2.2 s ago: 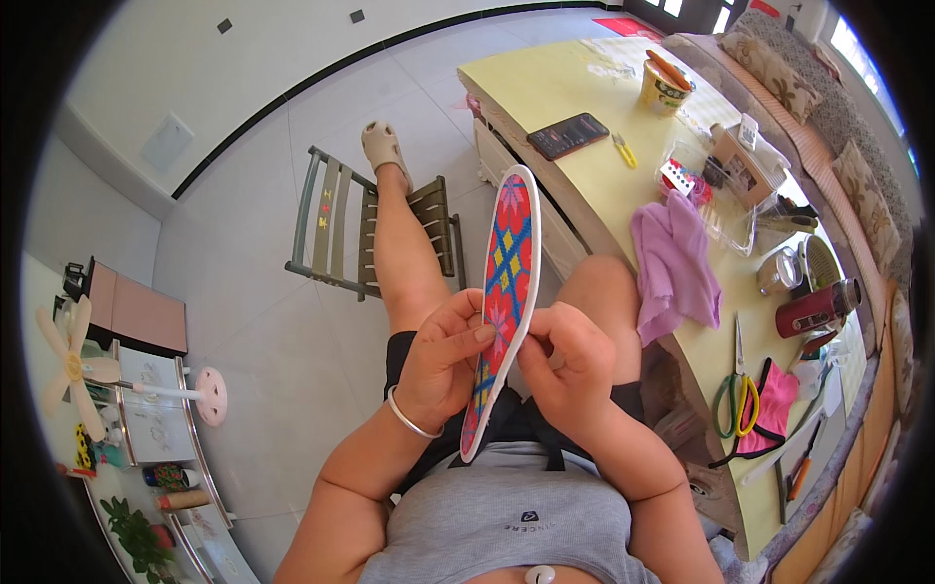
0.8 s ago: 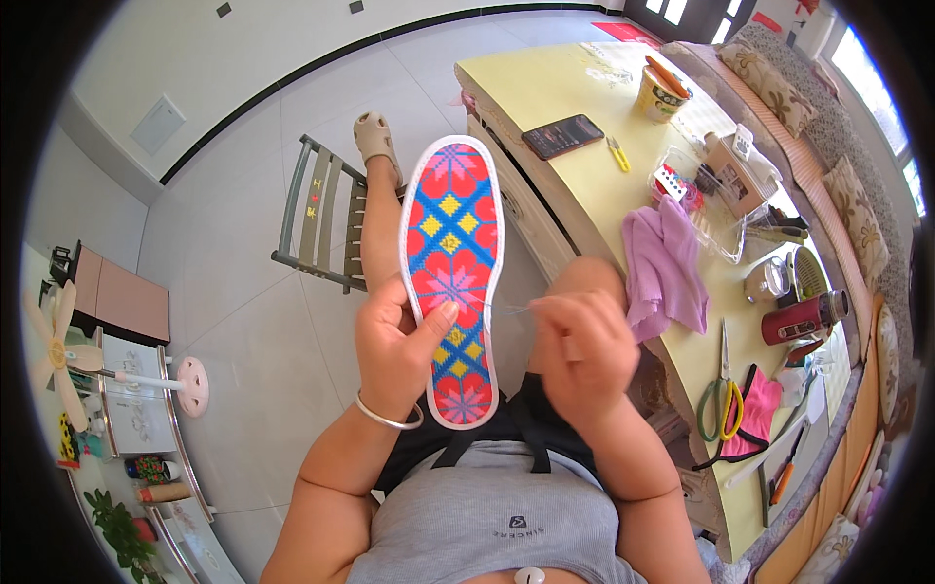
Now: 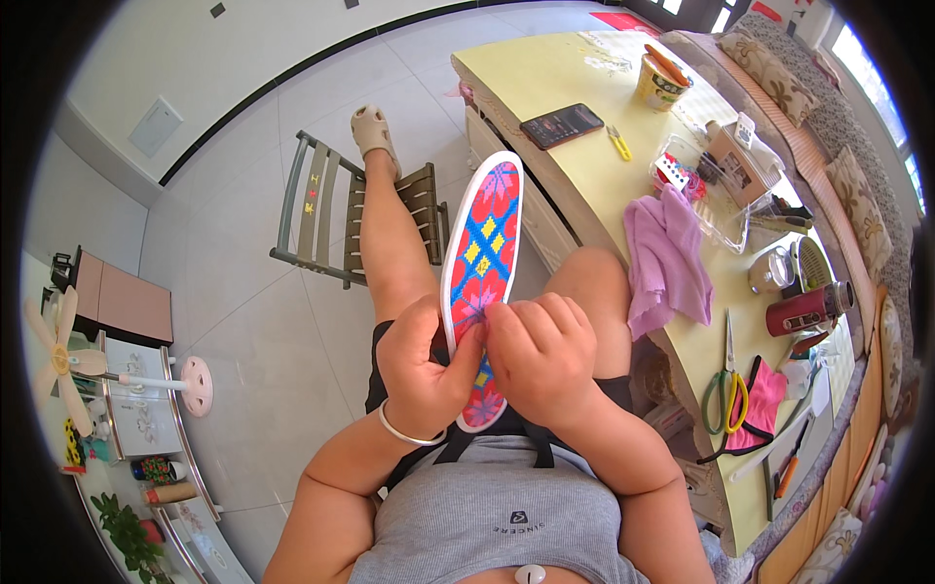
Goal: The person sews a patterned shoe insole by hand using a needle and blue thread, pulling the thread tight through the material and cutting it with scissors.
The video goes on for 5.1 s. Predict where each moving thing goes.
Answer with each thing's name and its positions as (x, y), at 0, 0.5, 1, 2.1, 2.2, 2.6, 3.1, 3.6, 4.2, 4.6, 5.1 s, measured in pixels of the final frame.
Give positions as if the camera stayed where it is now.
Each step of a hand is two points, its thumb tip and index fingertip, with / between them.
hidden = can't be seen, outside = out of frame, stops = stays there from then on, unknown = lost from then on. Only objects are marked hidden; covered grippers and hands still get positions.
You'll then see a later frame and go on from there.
patterned shoe insole: (481, 285) (498, 289) (297, 245) (435, 285) (442, 287) (442, 291) (442, 291) (501, 288) (507, 293) (526, 306) (371, 231)
needle with blue thread: (484, 314) (654, 293) (741, 280) (522, 297) (474, 313) (464, 316) (463, 316) hidden hidden hidden (817, 342)
left hand: (476, 320)/(468, 308) (475, 319)/(475, 278) (294, 254)/(325, 206) (418, 265)/(493, 271) (423, 271)/(501, 280) (430, 277)/(503, 286) (431, 268)/(466, 263) (472, 298)/(481, 282) (495, 315)/(485, 296) (519, 337)/(514, 320) (373, 246)/(367, 238)
right hand: (500, 336)/(500, 307) (525, 308)/(516, 299) (766, 279)/(768, 266) (547, 305)/(545, 303) (505, 322)/(506, 311) (485, 326)/(485, 319) (479, 336)/(482, 320) (514, 316)/(509, 310) (538, 300)/(531, 281) (529, 353)/(529, 350) (845, 354)/(846, 348)

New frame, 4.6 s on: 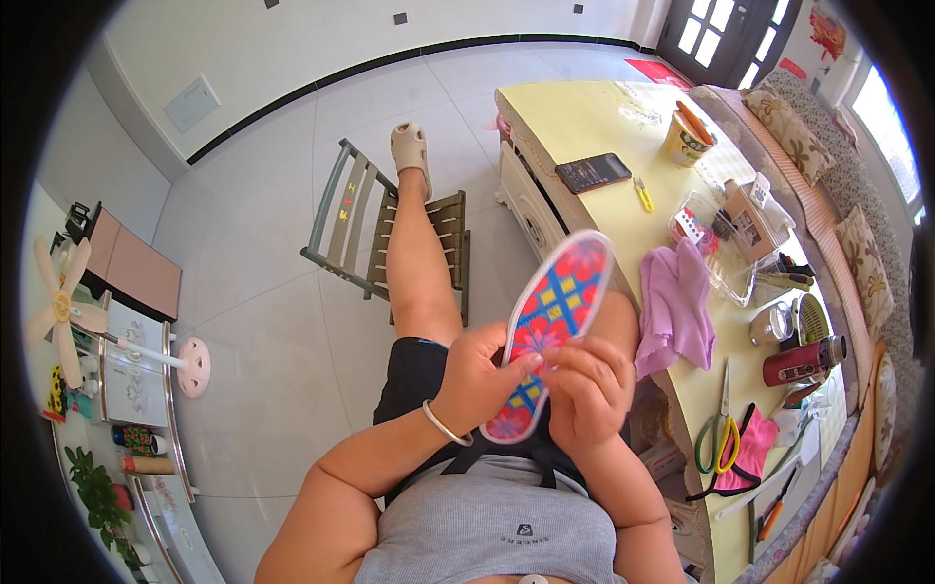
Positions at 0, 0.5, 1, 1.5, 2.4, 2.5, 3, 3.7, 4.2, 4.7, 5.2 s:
patterned shoe insole: (548, 333) (409, 246) (506, 309) (510, 313) (528, 317) (530, 319) (547, 327) (632, 426) (705, 422) (683, 430) (596, 364)
needle with blue thread: hidden (809, 388) (529, 338) (532, 330) (535, 345) (534, 347) hidden hidden hidden (859, 226) hidden
left hand: (538, 361)/(535, 345) (408, 261)/(404, 252) (510, 337)/(508, 322) (512, 339)/(509, 327) (516, 347)/(512, 336) (516, 346)/(513, 336) (529, 353)/(535, 321) (342, 234)/(350, 224) (594, 438)/(620, 376) (629, 436)/(639, 430) (580, 368)/(584, 370)
right hand: (550, 373)/(552, 370) (835, 399)/(836, 393) (543, 348)/(545, 340) (545, 346)/(548, 334) (548, 353)/(557, 351) (548, 354)/(556, 354) (557, 347)/(546, 335) (798, 385)/(799, 384) (823, 353)/(820, 345) unknown

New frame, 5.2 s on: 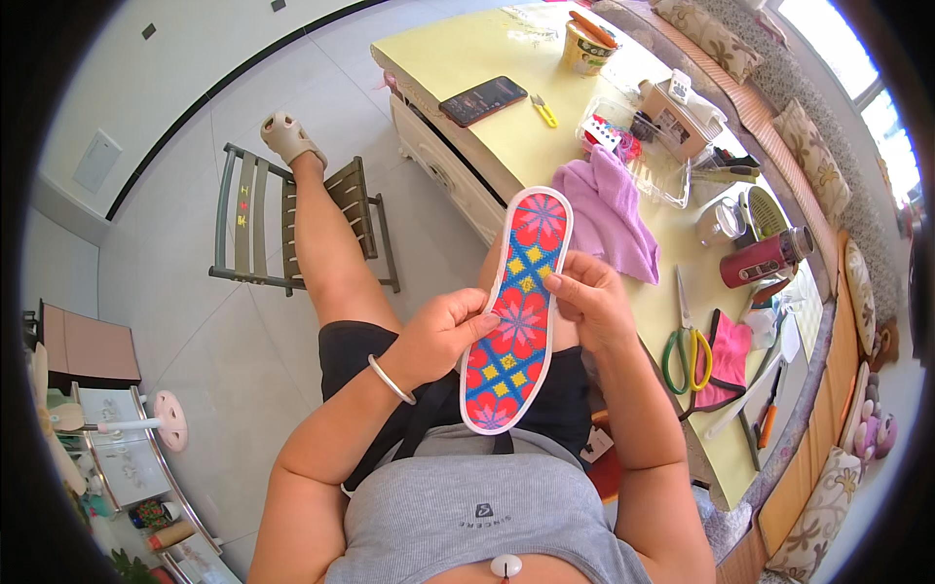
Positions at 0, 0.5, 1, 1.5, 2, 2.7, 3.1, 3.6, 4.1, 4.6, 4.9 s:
patterned shoe insole: (519, 310) (509, 327) (547, 295) (481, 259) (368, 221) (492, 284) (463, 294) (470, 307) (436, 315) stops
needle with blue thread: hidden hidden hidden (573, 321) hidden hidden hidden hidden (480, 323) (445, 336) (446, 337)
left hand: (500, 319)/(508, 319) (489, 329)/(482, 322) (294, 373)/(355, 399) (450, 287)/(458, 276) (340, 246)/(352, 241) (421, 285)/(411, 263) (464, 321)/(460, 299) (466, 332)/(465, 306) (426, 315)/(465, 325) (421, 314)/(450, 342) (424, 313)/(454, 342)
right hand: (548, 273)/(546, 268) (535, 295)/(542, 298) (577, 284)/(586, 296) (602, 296)/(591, 292) (764, 300)/(763, 287) (514, 307)/(514, 309) (515, 314)/(510, 313) (513, 319)/(506, 318) (500, 329)/(496, 323) (459, 345)/(460, 339) (461, 348)/(463, 340)

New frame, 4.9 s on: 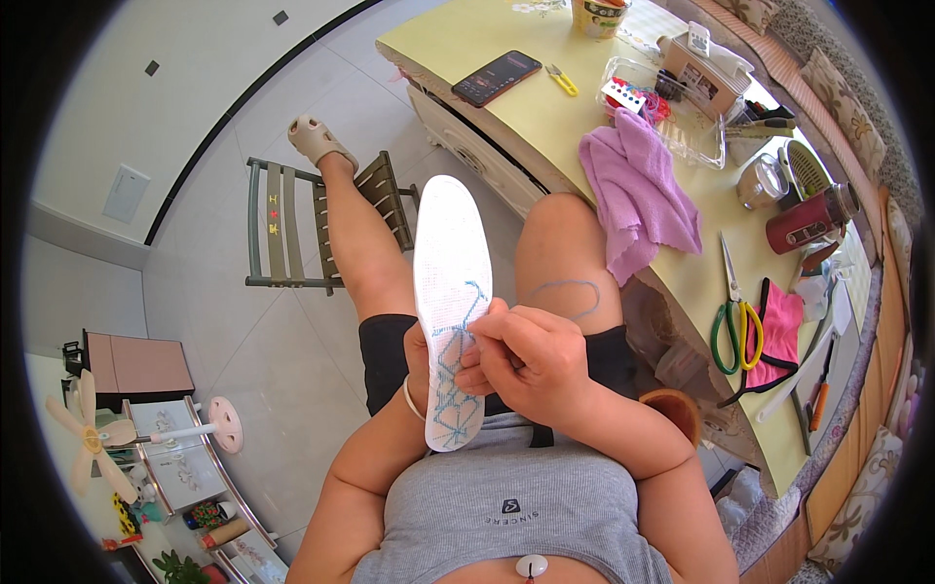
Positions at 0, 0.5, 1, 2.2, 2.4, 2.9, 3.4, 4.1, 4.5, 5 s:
patterned shoe insole: (453, 310) (457, 310) (508, 309) (352, 239) (424, 261) (463, 278) (352, 236) (398, 296) stops
needle with blue thread: (467, 328) (471, 331) hidden hidden hidden (504, 279) (719, 271) (430, 330) (535, 317) (482, 300)
left hand: (446, 305)/(480, 333) (451, 309)/(483, 329) (499, 332)/(497, 306) (357, 251)/(354, 248) (428, 280)/(423, 269) (458, 305)/(451, 297) (360, 251)/(350, 235) (396, 322)/(430, 300) (390, 302)/(414, 298) (391, 303)/(427, 302)
right hand: (485, 338)/(485, 330) (489, 333)/(488, 328) (526, 317)/(517, 302) (803, 251)/(807, 237) (598, 263)/(590, 241) (519, 271)/(512, 264) (763, 278)/(754, 238) (437, 339)/(437, 324) (539, 315)/(540, 313) (491, 308)/(489, 292)

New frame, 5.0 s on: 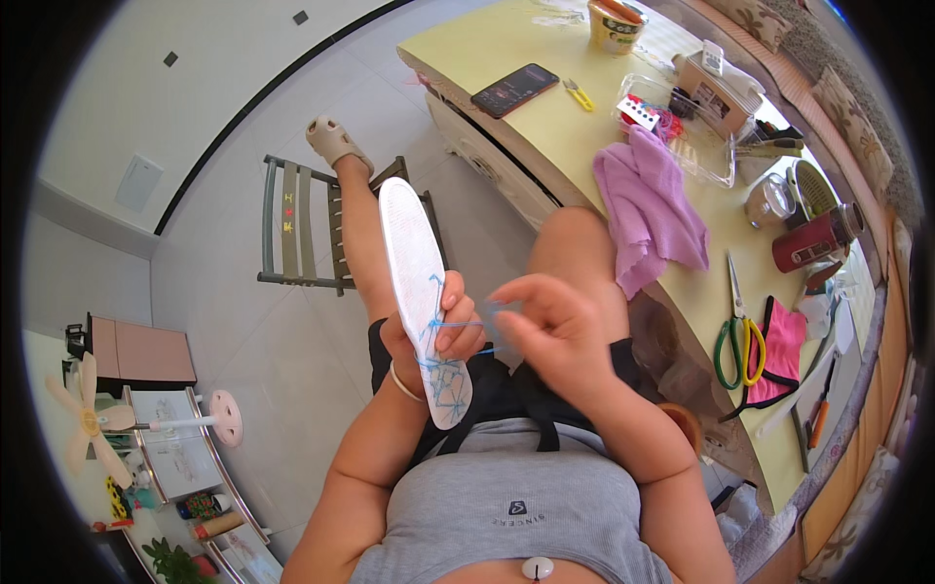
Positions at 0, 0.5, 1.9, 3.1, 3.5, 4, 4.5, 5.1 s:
patterned shoe insole: (422, 299) (410, 299) (505, 334) (565, 389) (584, 419) (597, 425) (591, 430) (586, 434)
needle with blue thread: (497, 307) (540, 293) (625, 304) (578, 319) (585, 363) (594, 372) (590, 374) (588, 380)
left hand: (408, 305)/(443, 305) (390, 295)/(430, 298) (482, 339)/(485, 342) (540, 398)/(545, 381) (574, 374)/(574, 364) (592, 381)/(589, 381) (590, 386)/(588, 385) (589, 390)/(585, 392)
right hand: (505, 315)/(504, 299) (552, 285)/(553, 290) (642, 313)/(641, 297) (586, 310)/(582, 315) (591, 344)/(587, 349) (601, 366)/(600, 363) (600, 378)/(603, 376) (595, 385)/(599, 384)

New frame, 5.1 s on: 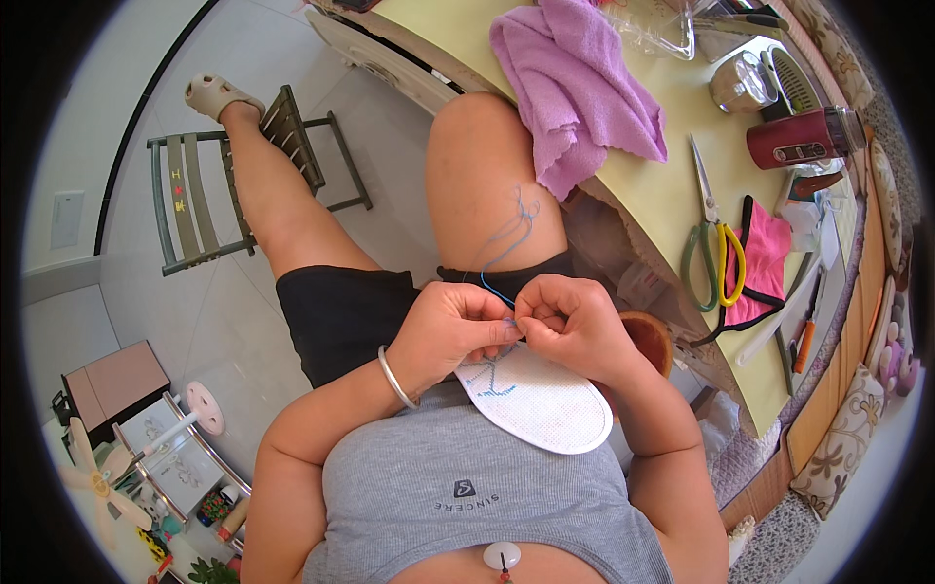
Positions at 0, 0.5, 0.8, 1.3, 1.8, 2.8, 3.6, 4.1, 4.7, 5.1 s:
patterned shoe insole: (520, 387) (523, 388) (525, 391) (525, 391) (525, 393) (517, 389) (308, 196) (260, 205) (377, 279) (367, 257)
needle with blue thread: (514, 317) (520, 323) (521, 325) (519, 324) (518, 326) (509, 324) (750, 285) (674, 267) (479, 235) (384, 297)
left hand: (517, 331)/(513, 332) (500, 320)/(497, 316) (506, 332)/(506, 321) (504, 329)/(500, 325) (506, 331)/(503, 324) (486, 312)/(492, 287) (302, 220)/(299, 221) (260, 218)/(260, 202) (359, 315)/(344, 289) (375, 298)/(374, 276)
right hand: (524, 323)/(529, 321) (523, 320)/(526, 323) (523, 321)/(526, 324) (522, 324)/(527, 326) (520, 324)/(527, 327) (513, 343)/(511, 343) (801, 297)/(800, 265) (830, 248)/(828, 216) (493, 251)/(486, 237) (417, 299)/(406, 291)

